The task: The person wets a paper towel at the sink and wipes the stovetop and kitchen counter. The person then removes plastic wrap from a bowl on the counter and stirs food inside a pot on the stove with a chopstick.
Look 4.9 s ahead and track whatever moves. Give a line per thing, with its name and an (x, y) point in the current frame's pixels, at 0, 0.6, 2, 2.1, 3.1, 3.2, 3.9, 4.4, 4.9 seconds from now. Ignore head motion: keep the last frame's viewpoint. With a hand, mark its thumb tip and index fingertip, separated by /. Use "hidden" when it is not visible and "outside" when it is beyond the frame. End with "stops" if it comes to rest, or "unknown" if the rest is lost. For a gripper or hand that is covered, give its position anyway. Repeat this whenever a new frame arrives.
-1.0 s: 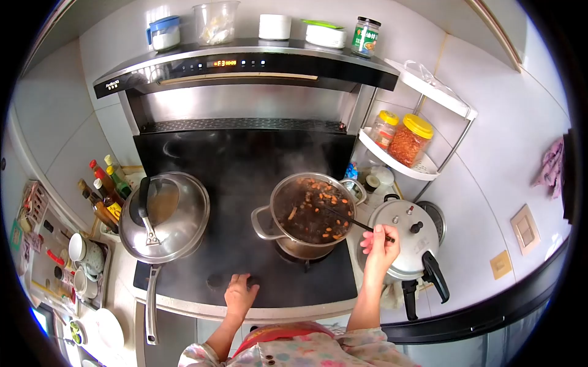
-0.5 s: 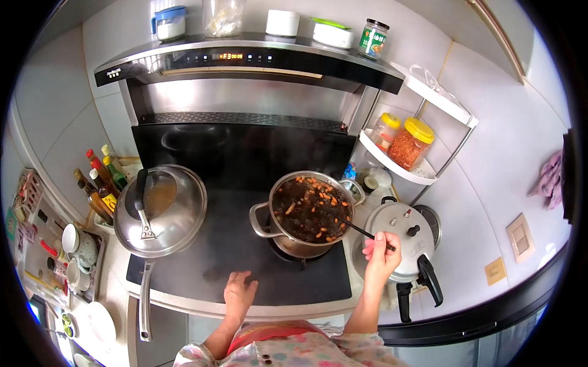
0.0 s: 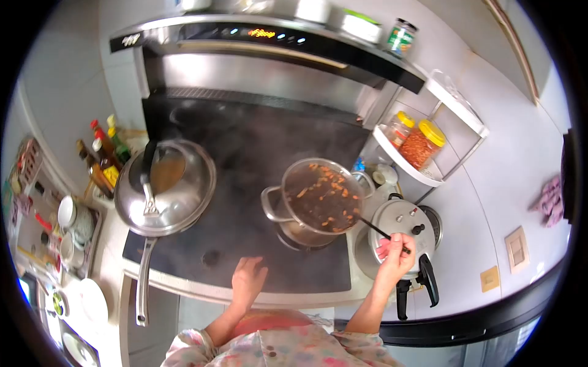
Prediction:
dark chopstick: (377, 230) (331, 217) (359, 192) (359, 190) (371, 197) (378, 194) (365, 193) (372, 202) (372, 206)
left hand: (264, 270)/(260, 261) (243, 287)/(240, 280) (278, 318)/(280, 307) (273, 310)/(275, 299) (274, 274)/(272, 259) (278, 271)/(275, 257) (282, 264)/(275, 250) (286, 268)/(282, 254) (278, 268)/(273, 256)
right hand: (398, 234)/(394, 237) (359, 217)/(361, 219) (377, 185)/(376, 188) (373, 184)/(373, 189) (370, 186)/(367, 193) (385, 182)/(383, 190) (368, 184)/(364, 191) (378, 195)/(378, 201) (375, 196)/(372, 204)

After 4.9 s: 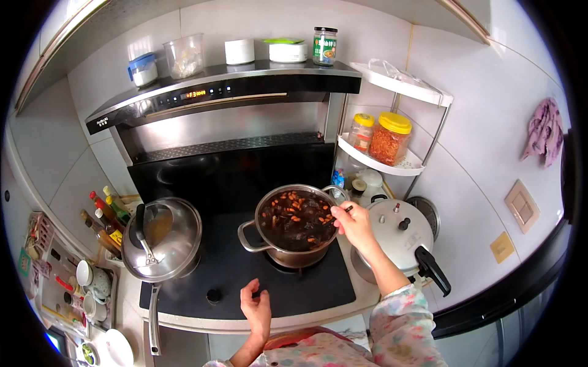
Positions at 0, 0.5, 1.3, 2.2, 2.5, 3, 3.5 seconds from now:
dark chopstick: (334, 217) (352, 201) (323, 238) (317, 209) (324, 220) (330, 221) (343, 226)
left hand: (265, 293)/(258, 283) (263, 292)/(257, 282) (292, 267)/(291, 250) outside/(95, 361) (155, 350)/(125, 319) (259, 288)/(248, 276) (275, 289)/(266, 279)
right hand: (333, 208)/(334, 216) (364, 191)/(362, 199) (323, 238)/(327, 241) (317, 201)/(318, 203) (328, 208)/(329, 214) (334, 209)/(336, 213) (351, 217)/(351, 224)

